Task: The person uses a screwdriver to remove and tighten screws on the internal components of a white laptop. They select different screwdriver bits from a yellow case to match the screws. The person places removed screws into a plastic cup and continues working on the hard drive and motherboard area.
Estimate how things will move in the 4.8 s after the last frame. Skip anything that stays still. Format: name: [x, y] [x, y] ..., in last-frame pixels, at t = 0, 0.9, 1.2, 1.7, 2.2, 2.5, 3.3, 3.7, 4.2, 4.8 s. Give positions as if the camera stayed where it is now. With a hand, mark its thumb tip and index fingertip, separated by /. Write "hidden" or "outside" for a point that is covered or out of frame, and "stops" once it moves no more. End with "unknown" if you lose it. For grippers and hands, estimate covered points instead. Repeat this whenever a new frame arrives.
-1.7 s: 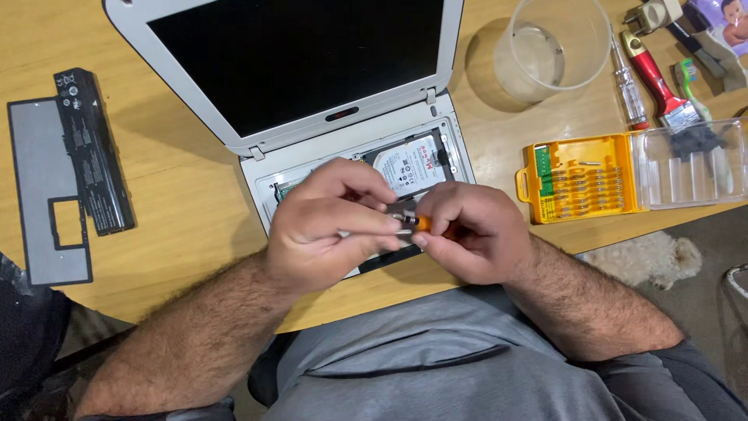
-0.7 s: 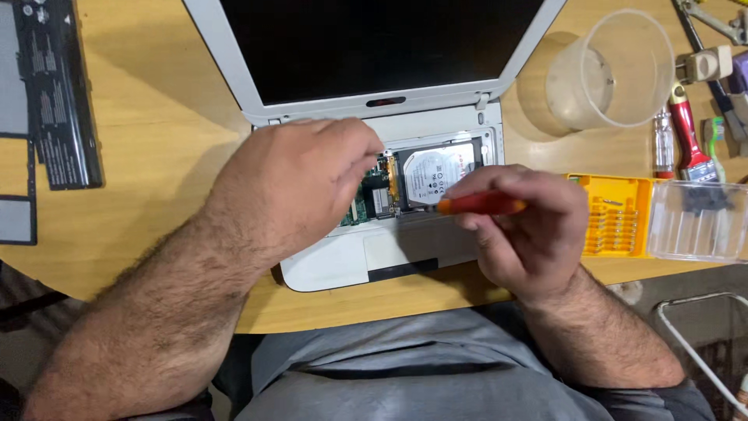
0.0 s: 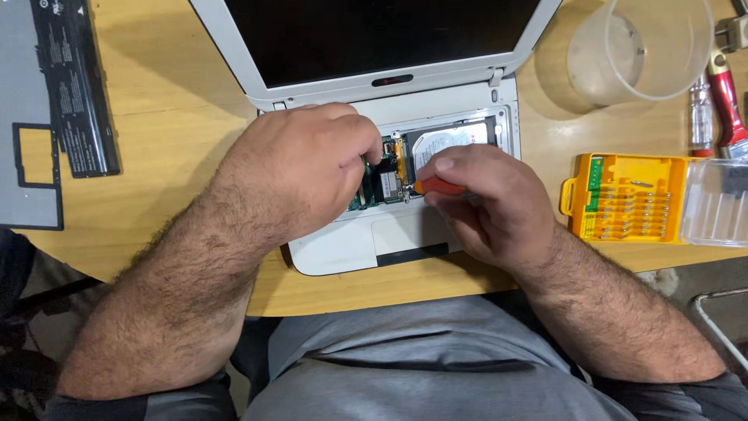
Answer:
red and orange screwdriver: [439, 186] [417, 191] [426, 184] [421, 189] [416, 194] [418, 185] [412, 192] [413, 190] [418, 197] [417, 182]
left hand: [348, 157]/[367, 156] [385, 169]/[398, 154] [384, 169]/[399, 162] [418, 189]/[415, 185] [380, 164]/[398, 157] [334, 136]/[350, 135] [341, 148]/[353, 148] [337, 150]/[354, 147] [342, 154]/[352, 151] [342, 158]/[350, 154]
right hand: [433, 194]/[441, 169] [432, 210]/[425, 177] [452, 173]/[434, 173] [434, 194]/[421, 181] [429, 206]/[429, 191] [457, 183]/[433, 171] [455, 190]/[430, 180] [452, 192]/[434, 186] [450, 201]/[433, 179] [428, 195]/[442, 167]

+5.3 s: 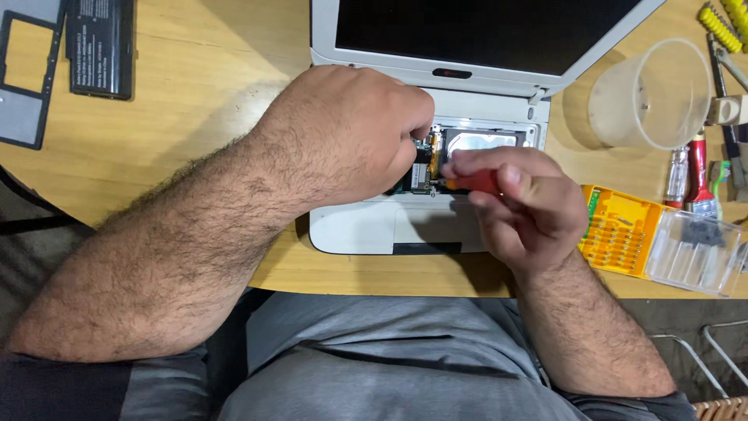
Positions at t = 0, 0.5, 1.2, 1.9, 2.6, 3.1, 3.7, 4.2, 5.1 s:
red and orange screwdriver: [475, 181] [476, 175] [475, 172] [532, 175] [558, 179] [523, 161] [520, 170] [512, 177] [503, 131]
small metal screwdriver bit: hidden hidden hidden hidden [450, 101] [452, 131] [445, 143] [443, 144] hidden
spare metal screwdriver bit: hidden hidden hidden hidden [433, 51] [459, 74] [459, 79] [464, 80] hidden
left hand: [391, 139]/[396, 138] [391, 142]/[401, 138] [392, 141]/[400, 140] [449, 187]/[422, 181] [430, 61]/[469, 92] [456, 86]/[462, 128] [456, 88]/[460, 135] [459, 91]/[462, 136] [446, 105]/[445, 146]
right hand: [478, 190]/[506, 172] [464, 192]/[508, 167] [458, 185]/[507, 163] [518, 183]/[594, 179] [537, 191]/[586, 207] [511, 175]/[542, 184] [510, 182]/[542, 193] [505, 190]/[538, 203] [448, 184]/[451, 174]

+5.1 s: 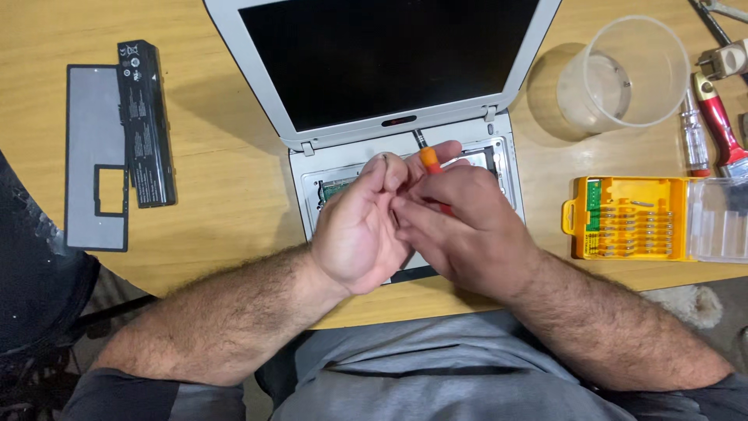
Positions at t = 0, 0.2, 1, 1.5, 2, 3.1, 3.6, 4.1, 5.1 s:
red and orange screwdriver: [435, 168] [425, 171] [498, 172] [488, 213] [510, 211] [430, 211] [421, 209] [419, 213] [425, 215]
small metal screwdriver bit: hidden hidden [451, 230] [430, 187] [431, 195] [398, 215] stops
left hand: [382, 160]/[390, 192] [380, 159]/[391, 192] [441, 222]/[445, 229] [417, 183]/[418, 186] [426, 194]/[425, 195] [360, 191]/[364, 181] [354, 194]/[360, 190] stops
right hand: [399, 223]/[400, 214] [398, 220]/[389, 205] [452, 243]/[462, 227] [510, 234]/[521, 251] [508, 220]/[542, 218] [431, 214]/[435, 196] [419, 212]/[420, 187] [412, 217]/[420, 206] [412, 215]/[425, 205]

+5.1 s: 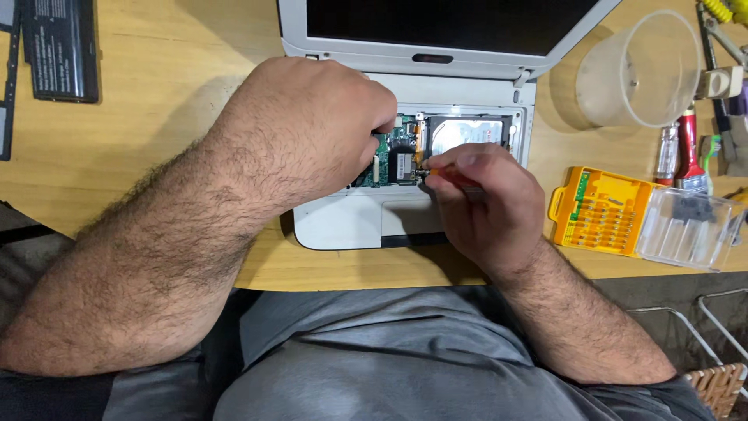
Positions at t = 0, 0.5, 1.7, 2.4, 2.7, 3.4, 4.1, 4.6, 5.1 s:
red and orange screwdriver: [456, 178] [622, 218] [660, 281] [637, 272] [638, 270] [633, 269] [634, 266] [660, 280] [699, 395]
yellow bit case with clear lid: [643, 221] [643, 221] [639, 221] [641, 220] [643, 218] [640, 216] [639, 215] [646, 216] [698, 225]
small metal screwdriver bit: [418, 173] [544, 194] hidden hidden hidden hidden hidden hidden hidden
left hand: [364, 137]/[366, 138] [401, 137]/[444, 141] [597, 212]/[596, 215] [609, 216]/[604, 217] [611, 218]/[605, 220] [608, 218]/[605, 221] [614, 260]/[665, 192] [594, 255]/[670, 189] [622, 274]/[721, 203]
right hand: [436, 176]/[464, 167] [570, 219]/[700, 220] [653, 268]/[662, 254] [629, 256]/[642, 240] [628, 257]/[641, 238] [622, 255]/[640, 235] [631, 261]/[646, 240] [653, 266]/[666, 258] [672, 360]/[663, 346]

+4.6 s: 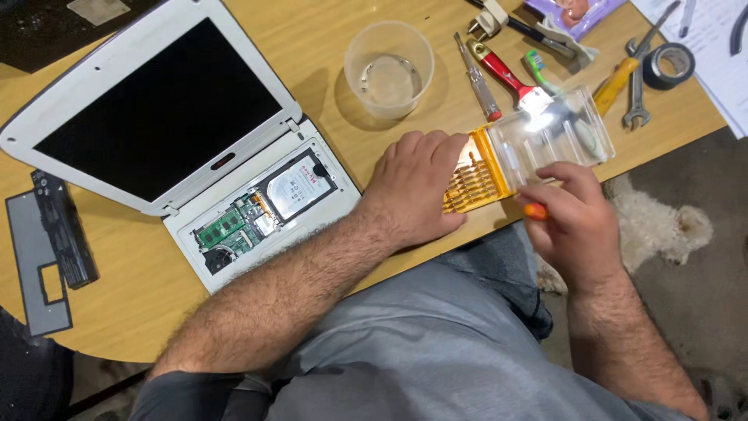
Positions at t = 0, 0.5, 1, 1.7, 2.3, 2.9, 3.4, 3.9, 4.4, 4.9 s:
red and orange screwdriver: [534, 210] [538, 313] [424, 274] [376, 240] [371, 241] [389, 245] [385, 242] [414, 217] [392, 58] [373, 81]
yellow bit case with clear lid: [497, 161] [486, 159] [254, 251] [90, 268] [113, 204] [102, 196] stops
left hand: [459, 220]/[461, 140] [443, 232]/[420, 151] [249, 345]/[157, 300] [121, 322]/[48, 327] [156, 237]/[84, 247] [157, 244]/[122, 225] [198, 265]/[184, 236] [195, 250]/[177, 222] [298, 216]/[295, 210] [302, 213]/[301, 212]
right hand: [522, 202]/[523, 190] [498, 290]/[492, 280] [400, 266]/[388, 252] [358, 233]/[349, 222] [362, 237]/[350, 222] [375, 248]/[372, 230] [369, 246]/[367, 227] [393, 224]/[382, 206] [390, 64]/[376, 51] [386, 80]/[382, 76]

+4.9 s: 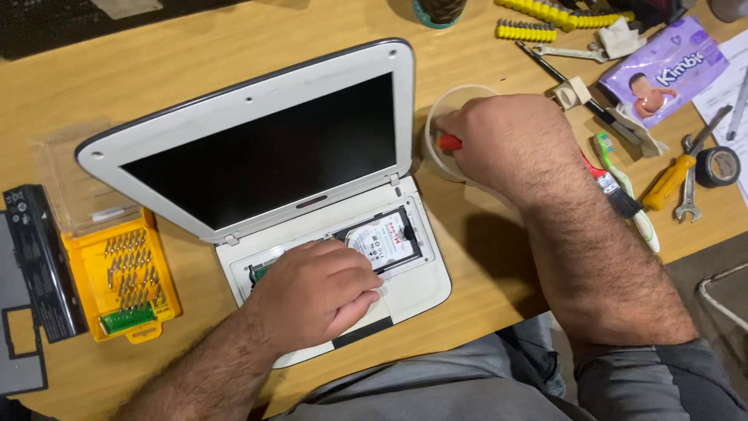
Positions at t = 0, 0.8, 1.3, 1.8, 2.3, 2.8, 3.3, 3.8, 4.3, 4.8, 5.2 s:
red and orange screwdriver: [449, 141] [441, 126] [445, 129] [450, 124] [358, 277] [361, 296] [381, 293] [398, 290] [396, 288] [391, 282] [382, 283]
left hand: [376, 290]/[374, 287] [362, 294]/[362, 289] [350, 291]/[352, 283] [351, 293]/[355, 282] [343, 261]/[347, 259] [347, 282]/[349, 279] [344, 291]/[339, 289] [334, 285]/[331, 285] [336, 292]/[336, 288] [338, 298]/[339, 293] [336, 281]/[334, 281]
right hand: [467, 146]/[457, 136] [454, 122]/[466, 127] [456, 130]/[468, 131] [460, 141]/[477, 133] [339, 276]/[345, 258] [342, 308]/[337, 291] [369, 315]/[346, 292] [411, 311]/[390, 275] [399, 309]/[379, 273] [384, 305]/[376, 262] [381, 290]/[387, 277]

